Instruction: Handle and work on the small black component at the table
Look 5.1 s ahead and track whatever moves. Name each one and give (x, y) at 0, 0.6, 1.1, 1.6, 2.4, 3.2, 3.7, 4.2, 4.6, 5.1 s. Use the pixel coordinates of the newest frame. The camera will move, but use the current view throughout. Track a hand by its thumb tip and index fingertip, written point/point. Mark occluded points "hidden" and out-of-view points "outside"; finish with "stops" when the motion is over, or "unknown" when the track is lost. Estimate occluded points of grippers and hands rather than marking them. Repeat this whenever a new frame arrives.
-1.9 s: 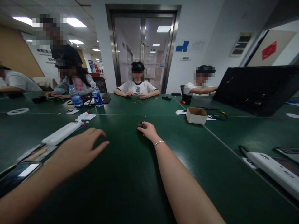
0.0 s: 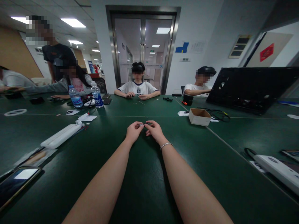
left hand: (143, 126)/(143, 124) (144, 126)/(143, 125) (143, 126)/(144, 125) (143, 124)/(144, 125) (141, 121)/(142, 128) (139, 120)/(141, 129) (140, 120)/(142, 125) stops

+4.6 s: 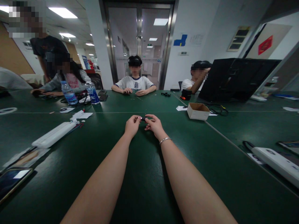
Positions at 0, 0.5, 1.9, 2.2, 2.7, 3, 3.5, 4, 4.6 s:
left hand: (140, 118)/(141, 118) (140, 116)/(140, 125) (139, 118)/(138, 115) (139, 118)/(139, 115) stops

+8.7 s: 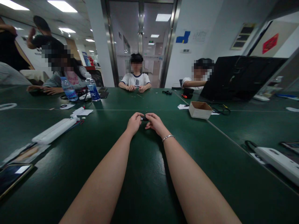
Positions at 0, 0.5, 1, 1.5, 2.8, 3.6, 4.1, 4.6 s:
left hand: (140, 117)/(143, 116) (140, 117)/(143, 117) (140, 117)/(143, 116) (141, 115)/(143, 115) (143, 117)/(143, 123) (144, 116)/(144, 123) (144, 116)/(143, 123) (144, 115)/(143, 125)

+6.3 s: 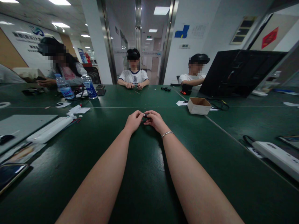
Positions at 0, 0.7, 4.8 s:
left hand: (143, 113)/(143, 118) (144, 114)/(136, 122) (116, 147)/(115, 148)
right hand: (146, 116)/(146, 113) (141, 121)/(141, 119) unknown

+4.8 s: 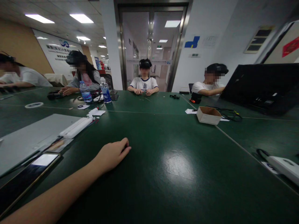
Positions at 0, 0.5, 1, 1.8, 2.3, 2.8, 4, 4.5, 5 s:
left hand: (130, 147)/(128, 148) (159, 125)/(156, 126) (157, 124)/(156, 127) (149, 117)/(152, 124) (153, 120)/(153, 118) (152, 119)/(151, 116) (152, 116)/(151, 121) (152, 118)/(151, 119) unknown

